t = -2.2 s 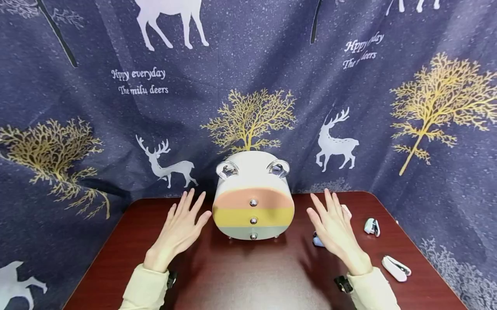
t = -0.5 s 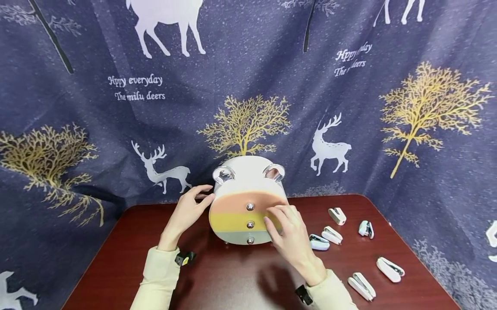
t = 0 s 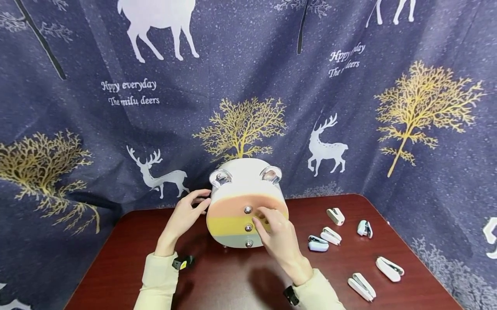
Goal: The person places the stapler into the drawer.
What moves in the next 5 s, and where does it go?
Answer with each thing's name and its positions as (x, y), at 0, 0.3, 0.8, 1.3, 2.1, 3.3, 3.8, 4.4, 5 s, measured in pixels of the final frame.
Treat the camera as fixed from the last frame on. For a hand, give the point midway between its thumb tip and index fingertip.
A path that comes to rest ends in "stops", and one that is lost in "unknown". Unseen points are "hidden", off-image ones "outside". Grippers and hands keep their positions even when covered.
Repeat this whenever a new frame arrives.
peach top drawer with silver knob: (248, 206) (248, 206) (247, 206) (247, 206) (247, 210) (248, 218) (249, 223) (250, 229) (249, 230)
right hand: (254, 217) (248, 215) (245, 213) (244, 212) (245, 219) (247, 233) (247, 239) (248, 246) (248, 251)

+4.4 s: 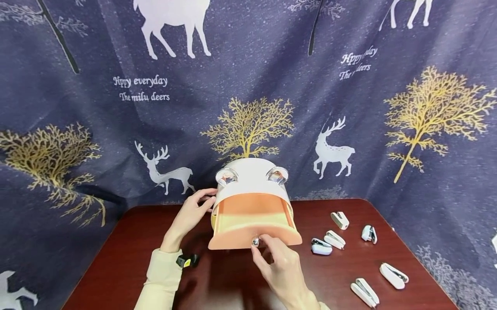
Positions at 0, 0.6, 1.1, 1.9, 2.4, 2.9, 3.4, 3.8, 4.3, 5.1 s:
small white stapler: (365, 292) (365, 292) (365, 292) (365, 292) (365, 292) (365, 292) (364, 292) (363, 291) (364, 291) (358, 275)
right hand: (254, 246) (253, 250) (253, 252) (305, 259) (344, 271) (360, 280) unknown

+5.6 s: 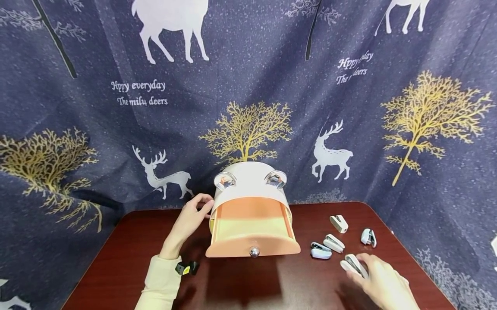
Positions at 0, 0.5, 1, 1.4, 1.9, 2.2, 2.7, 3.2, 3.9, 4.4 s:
small white stapler: (354, 267) (336, 239) (309, 216) (282, 209) (255, 207) (245, 211) (239, 218) (237, 223) stops
right hand: (352, 268) (332, 238) (305, 216) (278, 209) (253, 211) (243, 215) (237, 226) (234, 230) (230, 230) (240, 218)

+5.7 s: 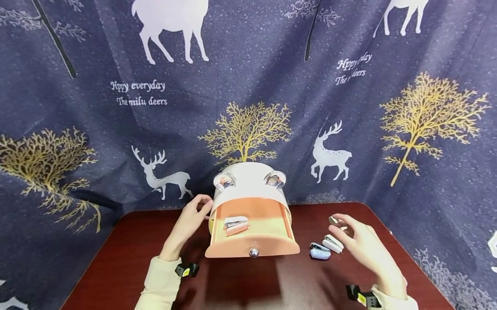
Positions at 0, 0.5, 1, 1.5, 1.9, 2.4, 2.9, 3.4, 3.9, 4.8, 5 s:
small white stapler: (392, 280) (392, 280) (392, 280) (392, 280) (394, 279) (394, 279) (394, 279) (392, 272) (383, 255) (359, 239) (358, 239)
right hand: (330, 223) (361, 239) (384, 257) (394, 272) (395, 281) (393, 287) (393, 288) (392, 280) (383, 260) (358, 244) (355, 242)

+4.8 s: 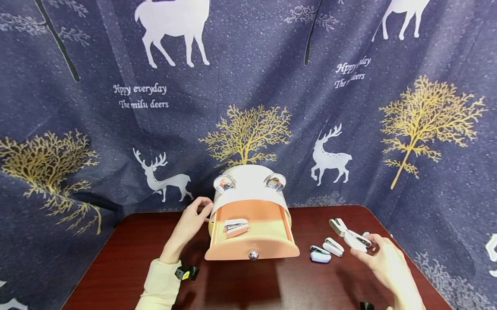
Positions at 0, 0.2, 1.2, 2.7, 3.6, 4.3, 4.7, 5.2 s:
small white stapler: (358, 241) (357, 240) (308, 220) (256, 218) (250, 216) stops
right hand: (358, 246) (354, 245) (307, 224) (259, 225) (254, 224) (271, 211) (307, 211) (343, 222)

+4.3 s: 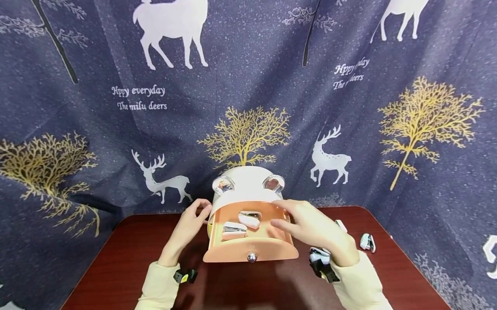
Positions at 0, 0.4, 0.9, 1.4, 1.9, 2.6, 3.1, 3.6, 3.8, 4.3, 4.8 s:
small light blue stapler: (368, 243) (368, 243) (368, 243) (368, 243) (368, 243) (369, 242) (373, 239) (366, 217) (358, 209) (331, 204) (300, 212)
right hand: (270, 213) (306, 213) (342, 223) (370, 230) (374, 237) (368, 247) (370, 244) (364, 220) (356, 212) (326, 209) (296, 218)

